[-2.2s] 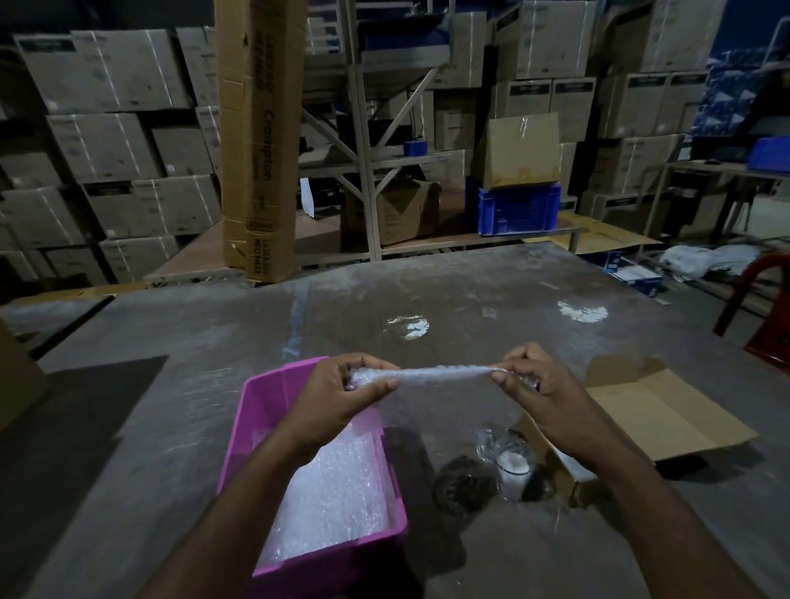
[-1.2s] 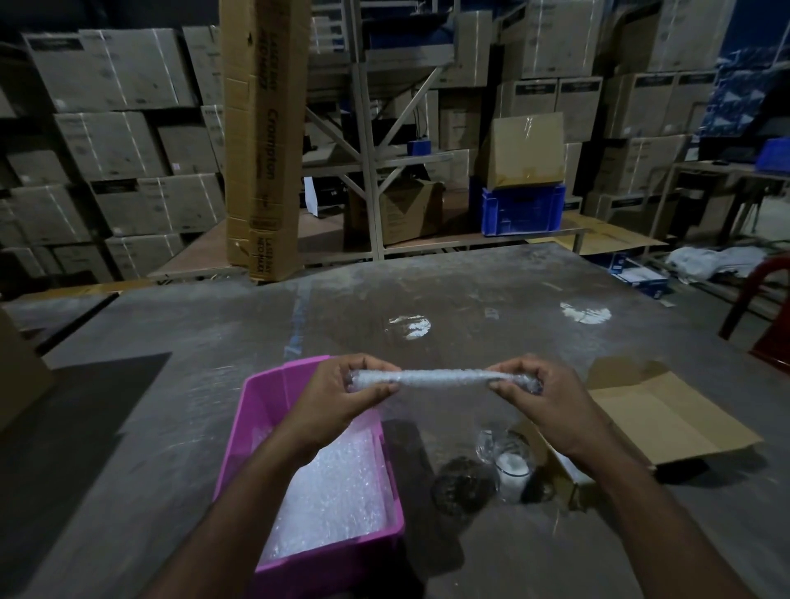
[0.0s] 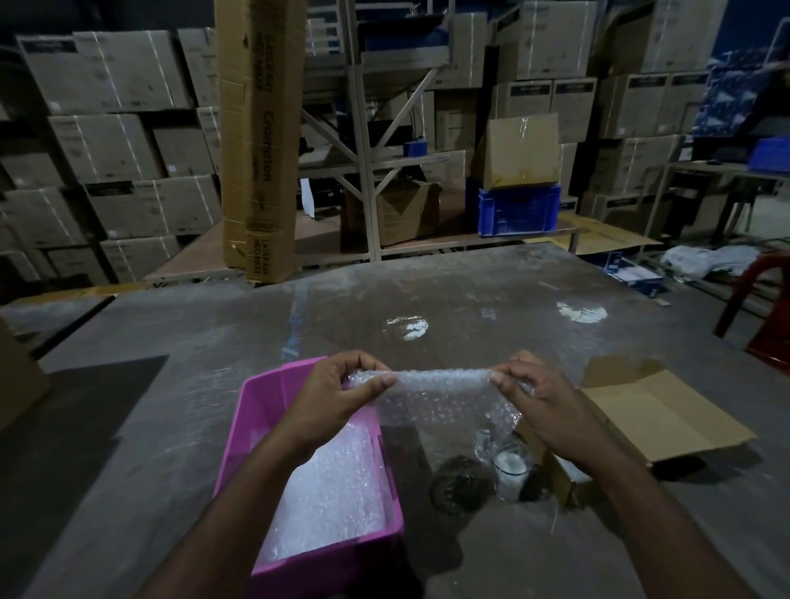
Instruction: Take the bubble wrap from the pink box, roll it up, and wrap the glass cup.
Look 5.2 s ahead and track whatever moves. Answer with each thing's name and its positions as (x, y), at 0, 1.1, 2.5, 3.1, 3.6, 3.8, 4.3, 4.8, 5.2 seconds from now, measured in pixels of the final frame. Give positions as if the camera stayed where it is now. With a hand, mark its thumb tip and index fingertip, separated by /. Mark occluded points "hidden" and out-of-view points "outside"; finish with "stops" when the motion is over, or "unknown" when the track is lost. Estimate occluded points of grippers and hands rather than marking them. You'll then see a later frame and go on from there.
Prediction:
clear bubble wrap sheet: (438, 387) (436, 394) (411, 384) (444, 407) (411, 397) (405, 392) (395, 392) (415, 385) (426, 389)
left hand: (391, 378)/(387, 378) (388, 397)/(389, 400) (370, 347)/(386, 343) (419, 428)/(415, 435) (393, 382)/(411, 397) (387, 376)/(407, 374) (377, 377)/(383, 368) (400, 385)/(412, 374) (411, 393)/(427, 390)
right hand: (493, 375)/(481, 382) (493, 373)/(474, 360) (446, 418)/(432, 413) (471, 393)/(434, 378) (415, 426)/(407, 406) (415, 440)/(401, 427) (417, 438)/(397, 428) (435, 415)/(423, 414) (457, 382)/(447, 381)

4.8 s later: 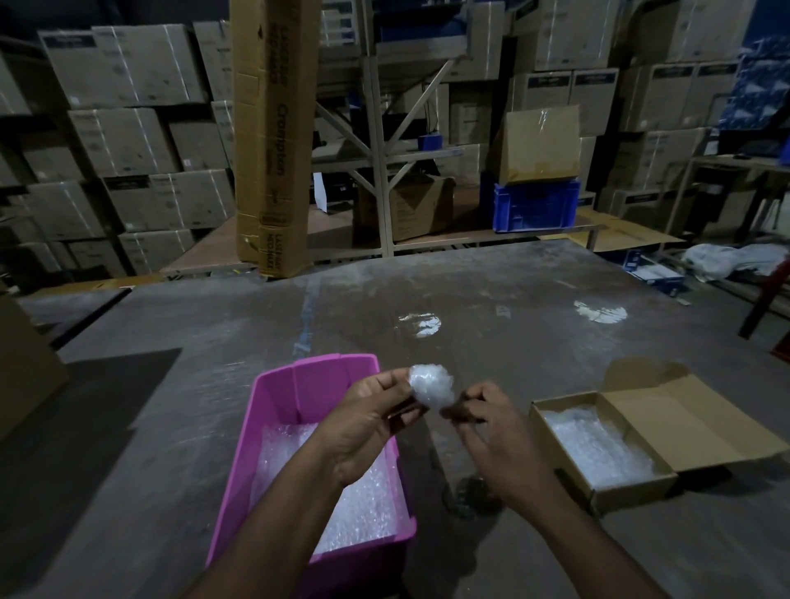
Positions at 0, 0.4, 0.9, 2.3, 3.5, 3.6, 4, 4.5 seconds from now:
clear bubble wrap sheet: (431, 387) (442, 392) (421, 394) (517, 394) (498, 445) stops
left hand: (416, 387)/(428, 375) (428, 396)/(443, 392) (416, 396)/(424, 397) (415, 420)/(420, 414) (415, 441)/(419, 435) (416, 441)/(420, 435) (416, 441)/(419, 435) (389, 432)/(395, 425)
right hand: (451, 418)/(439, 417) (474, 385)/(465, 384) (439, 402)/(431, 387) (519, 392)/(517, 386) (507, 427)/(501, 428) (507, 430)/(498, 430) (510, 447)/(501, 444) (507, 443)/(499, 444)

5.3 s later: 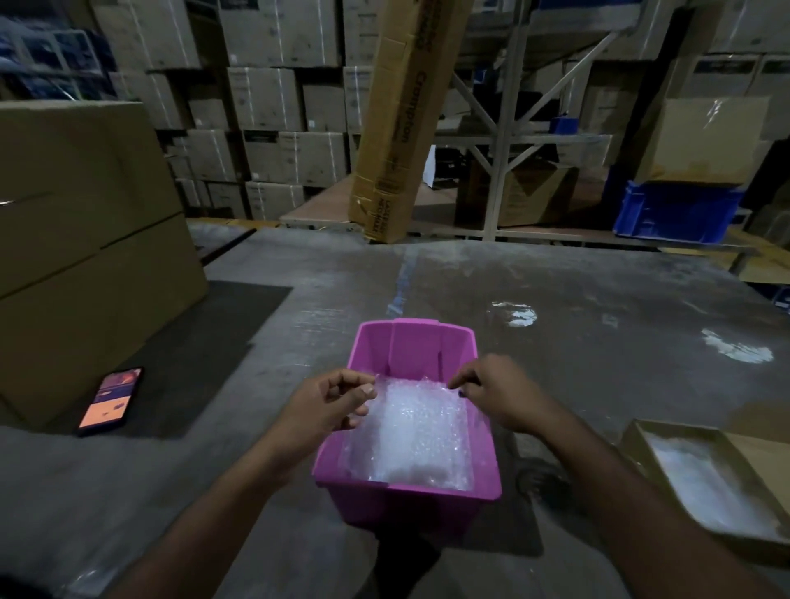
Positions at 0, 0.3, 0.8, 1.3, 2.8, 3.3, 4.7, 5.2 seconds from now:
clear bubble wrap sheet: (412, 433) (412, 433) (402, 422) (377, 414) (448, 395) (495, 400) (504, 388) (507, 385)
left hand: (366, 390)/(373, 385) (294, 417)/(300, 412) (307, 414)/(313, 411) (344, 398)/(341, 382) (379, 314)/(379, 286) (449, 349)/(451, 315) (454, 352)/(454, 321) (458, 352)/(459, 343)
right hand: (467, 385)/(447, 384) (376, 443)/(375, 421) (373, 473)/(374, 447) (401, 389)/(392, 398) (529, 342)/(558, 344) (554, 366)/(561, 334) (574, 344)/(557, 339) (559, 362)/(562, 360)

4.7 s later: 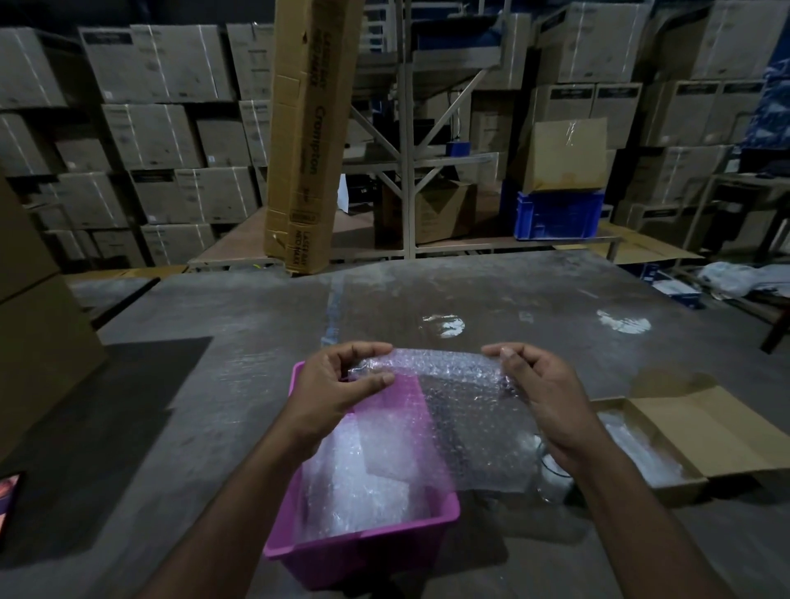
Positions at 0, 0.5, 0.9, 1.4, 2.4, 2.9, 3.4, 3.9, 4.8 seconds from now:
clear bubble wrap sheet: (444, 410) (447, 406) (450, 405) (451, 381) (448, 382) (455, 407) (454, 388) (457, 387) (445, 420)
left hand: (392, 382)/(388, 350) (396, 381)/(396, 371) (394, 370)/(398, 366) (408, 385)/(410, 361) (406, 387)/(407, 373) (390, 374)/(413, 366) (411, 383)/(409, 381) (408, 388)/(419, 370) (385, 398)/(401, 391)
right hand: (499, 353)/(484, 351) (490, 371)/(492, 369) (503, 366)/(489, 350) (494, 377)/(493, 369) (489, 384)/(481, 378) (495, 381)/(484, 373) (500, 385)/(484, 377) (485, 399)/(484, 378) (499, 408)/(480, 397)

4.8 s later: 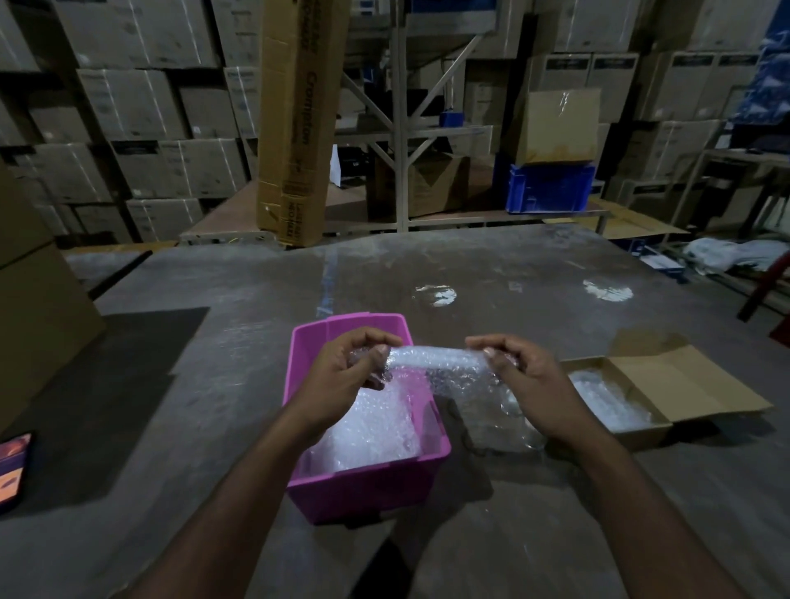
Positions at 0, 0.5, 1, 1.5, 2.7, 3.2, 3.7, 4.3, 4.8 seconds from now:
clear bubble wrap sheet: (438, 366) (468, 374) (538, 374) (552, 393) (483, 386) (472, 375) (478, 385) (521, 372) (517, 386)
left hand: (383, 348)/(398, 341) (436, 382)/(430, 370) (474, 380)/(468, 380) (545, 390)/(542, 380) (467, 394)/(473, 381) (467, 375)/(464, 385) (468, 380)/(462, 401) (424, 391)/(424, 395) (427, 395)/(425, 395)
right hand: (487, 354)/(470, 344) (503, 373)/(496, 372) (566, 374)/(565, 364) (564, 417)/(572, 412) (491, 393)/(479, 369) (472, 382)/(466, 356) (476, 393)/(473, 371) (520, 375)/(520, 359) (520, 386)/(516, 378)

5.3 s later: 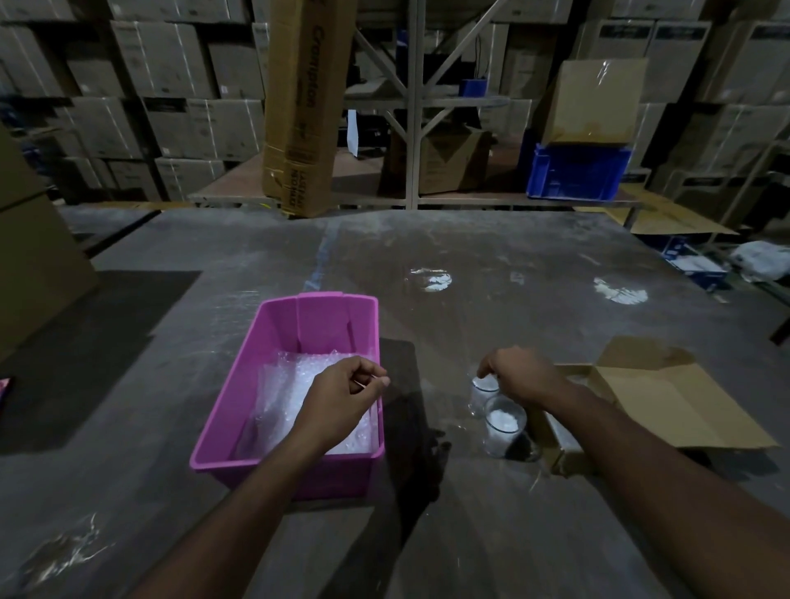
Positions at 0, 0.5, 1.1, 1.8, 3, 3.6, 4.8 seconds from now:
clear bubble wrap sheet: (300, 398) (300, 398) (300, 398) (300, 398) (369, 354) (460, 404) (513, 408)
left hand: (384, 379)/(384, 378) (411, 379)/(410, 377) (414, 377)/(413, 374) (287, 384)/(283, 387) (315, 317)/(341, 317) (433, 350)/(416, 356) (464, 361)/(462, 332)
right hand: (505, 377)/(480, 372) (505, 392)/(477, 385) (504, 369)/(478, 367) (318, 437)/(311, 413) (400, 333)/(380, 331) (498, 350)/(493, 352) (589, 372)/(577, 357)

